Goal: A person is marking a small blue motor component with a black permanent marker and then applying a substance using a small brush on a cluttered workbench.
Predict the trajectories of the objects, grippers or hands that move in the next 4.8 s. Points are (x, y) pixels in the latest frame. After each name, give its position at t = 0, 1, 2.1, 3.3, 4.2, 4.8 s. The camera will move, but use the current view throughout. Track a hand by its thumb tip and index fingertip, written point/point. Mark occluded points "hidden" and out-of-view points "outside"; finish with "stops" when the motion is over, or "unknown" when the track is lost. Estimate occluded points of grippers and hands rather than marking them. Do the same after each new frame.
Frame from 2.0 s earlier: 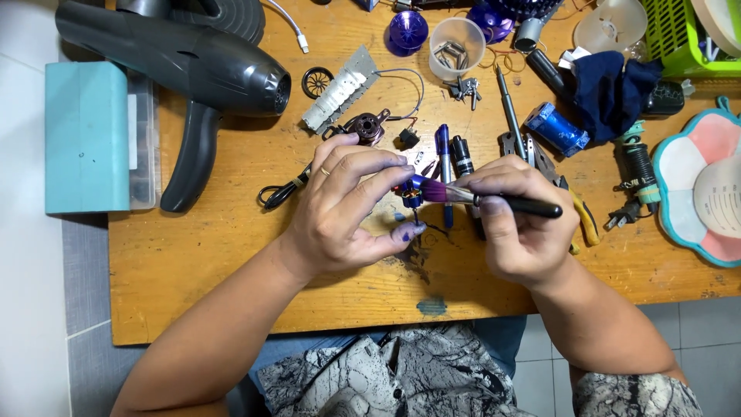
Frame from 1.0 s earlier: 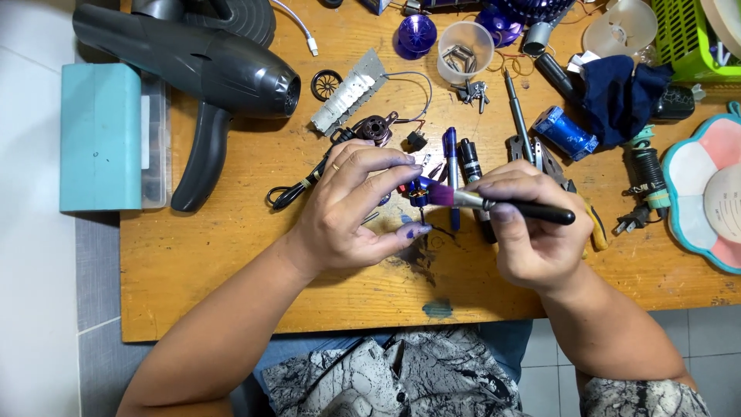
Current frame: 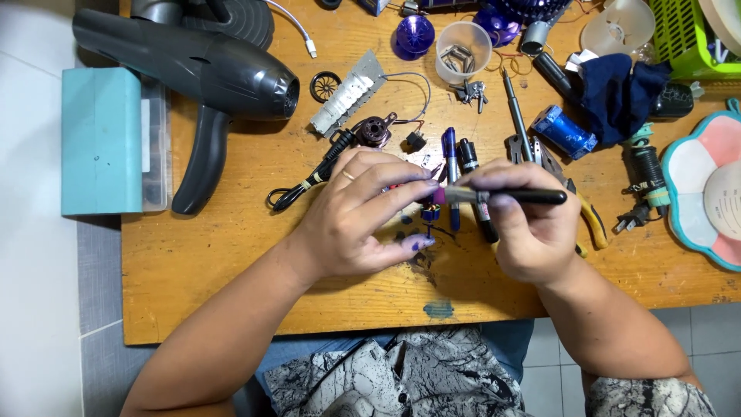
small blue motor rotor with shaft: (430, 210) (425, 200) (424, 200) (418, 191) (409, 176) (414, 191)
left hand: (432, 240)/(433, 189) (431, 229)/(419, 176) (430, 222)/(416, 172) (416, 218)/(408, 161) (414, 214)/(403, 155) (414, 227)/(415, 165)
right hand: (501, 197)/(477, 189) (491, 184)/(479, 174) (497, 203)/(483, 194) (492, 215)/(479, 194) (493, 195)/(483, 173) (494, 214)/(477, 196)

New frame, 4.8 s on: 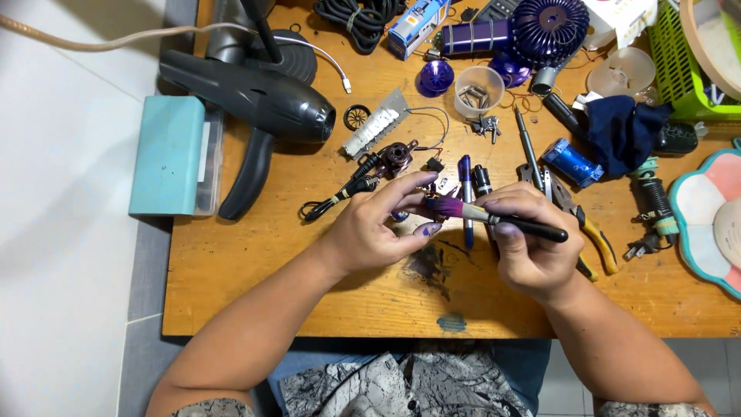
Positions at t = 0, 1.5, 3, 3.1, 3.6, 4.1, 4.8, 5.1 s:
left hand: (429, 235)/(432, 180) (428, 222)/(432, 181) (436, 225)/(432, 179) (438, 227)/(434, 179) (441, 237)/(437, 184) (444, 238)/(440, 185) (441, 242)/(429, 182) (442, 233)/(433, 180)
right hand: (500, 223)/(486, 209) (486, 227)/(469, 205) (488, 231)/(470, 212) (483, 219)/(471, 200) (506, 216)/(478, 207) (485, 212)/(466, 206) (491, 206)/(476, 198) (499, 222)/(474, 212)

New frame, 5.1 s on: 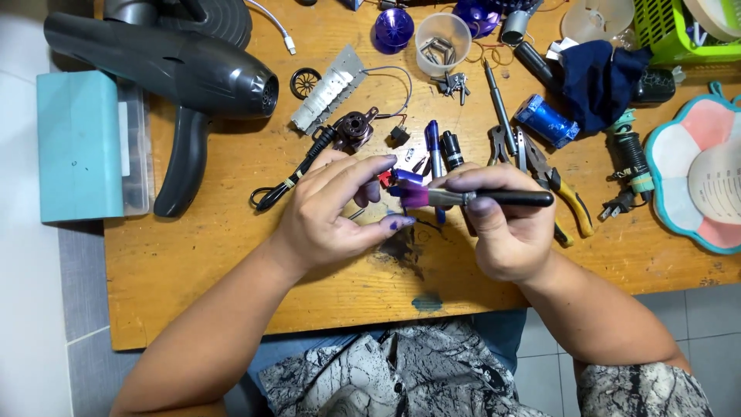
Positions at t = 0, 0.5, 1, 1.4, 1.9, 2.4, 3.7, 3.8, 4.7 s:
purple-bristled brush with black handle: (477, 198) (473, 196) (462, 222) (470, 214) (470, 206) (468, 222) (463, 201) (473, 201) (467, 211)
left hand: (410, 217)/(395, 157) (402, 217)/(386, 155) (402, 217)/(398, 162) (401, 220)/(393, 160) (404, 231)/(405, 173) (400, 221)/(394, 159) (395, 213)/(387, 152) (397, 215)/(388, 154) (400, 221)/(396, 163)
right hand: (472, 202)/(444, 190) (469, 207)/(450, 180) (450, 234)/(433, 208) (466, 233)/(447, 203) (461, 224)/(453, 196) (458, 240)/(442, 208) (451, 215)/(440, 191) (466, 223)/(451, 191) (462, 218)/(449, 205)

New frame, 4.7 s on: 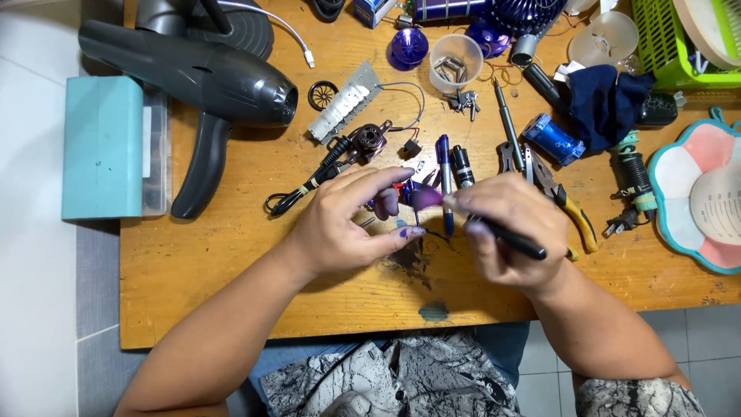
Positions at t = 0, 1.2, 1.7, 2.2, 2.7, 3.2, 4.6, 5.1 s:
purple-bristled brush with black handle: (479, 221) (497, 213) (490, 197) (488, 212) (474, 192) (479, 195) (486, 218) (517, 131)
small blue motor rotor with shaft: (412, 197) (420, 208) (427, 215) (416, 204) (420, 204) (440, 211) (410, 195) (410, 196)
left hand: (414, 228)/(412, 173) (421, 228)/(427, 186) (425, 240)/(429, 192) (420, 234)/(413, 174) (412, 219)/(429, 197) (412, 215)/(427, 205) (411, 208)/(412, 181) (411, 212)/(411, 182)
right hand: (474, 228)/(461, 215) (496, 212)/(476, 203) (487, 198)/(462, 188) (486, 211)/(462, 204) (441, 219)/(451, 206) (435, 221)/(457, 204) (474, 227)/(468, 211) (542, 162)/(500, 118)

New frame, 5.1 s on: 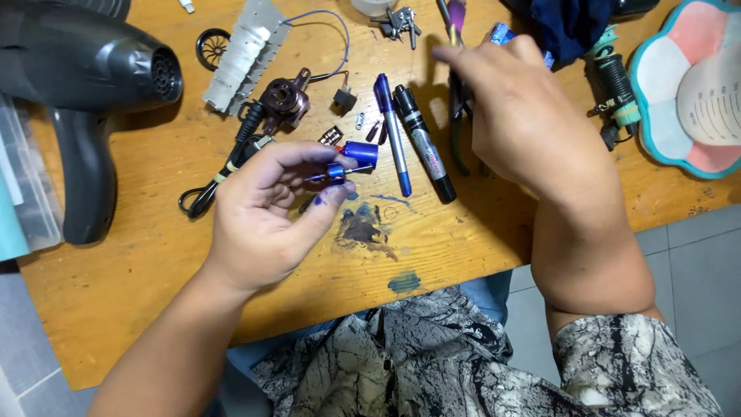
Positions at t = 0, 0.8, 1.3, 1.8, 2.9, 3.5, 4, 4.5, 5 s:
purple-bristled brush with black handle: (457, 60) (446, 99) stops
small blue motor rotor with shaft: (337, 174) (333, 169) (310, 144) (302, 142) (325, 153) (333, 152) (331, 156) (330, 160) (332, 164)
black permanent marker: (425, 145) (422, 121) (485, 102) (446, 66) (448, 49) (474, 170) (442, 208) (434, 219) (410, 215)
black marker cap: (405, 100) (407, 97) (419, 58) (416, 125) (414, 94) (383, 130) stops
left hand: (342, 194)/(334, 156) (340, 189)/(335, 152) (309, 166)/(314, 127) (307, 164)/(311, 123) (321, 178)/(328, 132) (329, 178)/(330, 136) (330, 180)/(323, 144) (334, 185)/(325, 159) (334, 185)/(325, 161)
right hand: (499, 94)/(439, 43) (418, 133)/(412, 85) (442, 112)/(441, 51) (436, 122)/(429, 73) (448, 50)/(442, 32) (482, 186)/(478, 140) (436, 215)/(429, 167) (422, 213)/(444, 174) (388, 208)/(399, 174)

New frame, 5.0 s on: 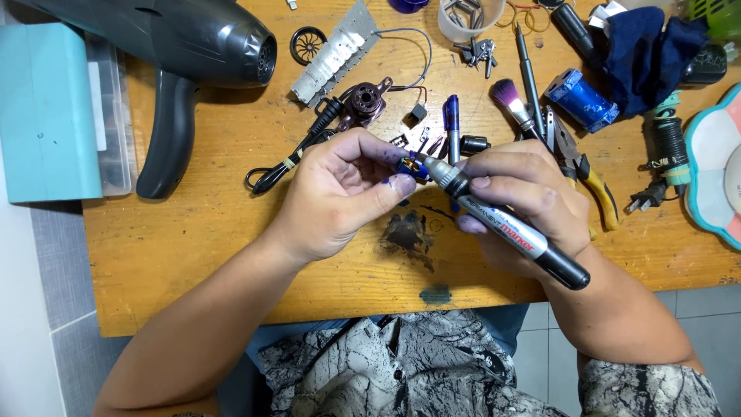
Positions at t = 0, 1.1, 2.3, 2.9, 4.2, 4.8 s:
small blue motor rotor with shaft: (410, 167) (405, 163) (407, 167) (408, 161) (413, 165) (396, 150)
black permanent marker: (504, 222) (511, 217) (497, 222) (510, 218) (536, 203) (497, 227)
left hand: (408, 186)/(404, 163) (406, 182)/(398, 161) (398, 172)/(395, 167) (391, 171)/(408, 169) (411, 173)/(410, 176) (379, 150)/(396, 156)
right hand: (460, 216)/(479, 186) (466, 210)/(482, 176) (455, 217)/(466, 183) (461, 208)/(477, 178) (487, 185)/(497, 171) (451, 214)/(472, 190)

